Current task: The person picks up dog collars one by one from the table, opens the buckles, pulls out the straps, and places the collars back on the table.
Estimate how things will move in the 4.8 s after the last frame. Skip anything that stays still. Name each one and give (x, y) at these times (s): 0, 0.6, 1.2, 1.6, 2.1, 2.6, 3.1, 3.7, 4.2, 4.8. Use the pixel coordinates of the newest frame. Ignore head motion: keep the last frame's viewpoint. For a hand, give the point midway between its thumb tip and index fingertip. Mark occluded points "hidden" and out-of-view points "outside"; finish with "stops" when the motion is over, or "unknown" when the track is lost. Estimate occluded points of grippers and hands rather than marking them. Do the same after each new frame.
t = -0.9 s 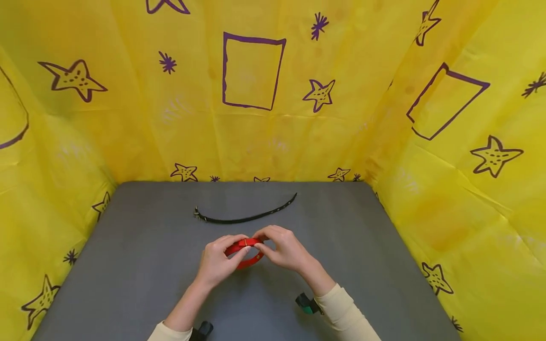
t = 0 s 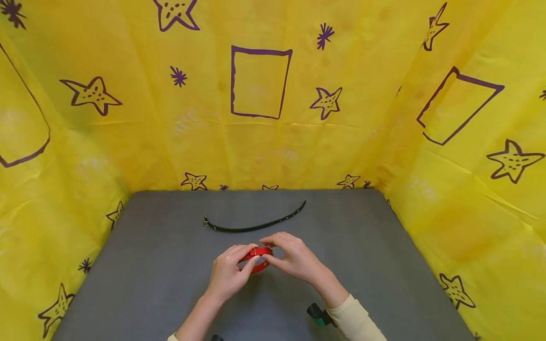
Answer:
right hand: (258, 255) (254, 258) (255, 255) (256, 254) (256, 254) (258, 248) (260, 240) (257, 241) (254, 242) (252, 245)

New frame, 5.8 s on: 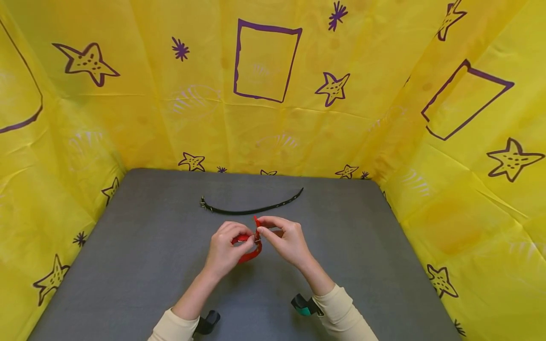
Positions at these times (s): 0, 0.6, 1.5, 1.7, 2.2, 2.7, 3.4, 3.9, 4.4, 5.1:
red dog collar: (248, 257) (252, 256) (250, 258) (251, 259) (251, 260) (250, 260) (255, 267) (254, 270) (254, 268) (253, 253)
left hand: (249, 239) (251, 238) (245, 235) (245, 235) (243, 234) (232, 227) (238, 235) (236, 238) (227, 232) (202, 223)
right hand: (254, 228) (250, 233) (253, 239) (254, 238) (256, 238) (263, 236) (264, 237) (265, 238) (270, 232) (292, 219)

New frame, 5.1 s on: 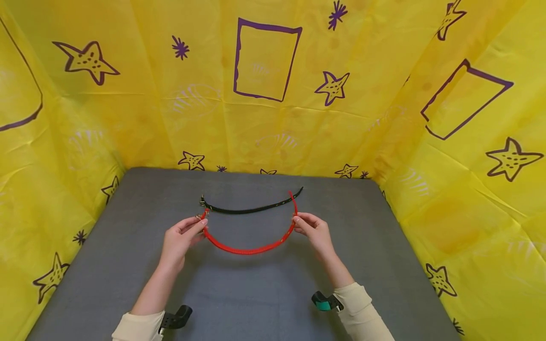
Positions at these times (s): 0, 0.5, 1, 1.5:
red dog collar: (253, 252) (257, 241) (258, 237) (258, 245)
left hand: (201, 222) (196, 222) (196, 227) (196, 234)
right hand: (291, 218) (300, 219) (302, 224) (299, 232)

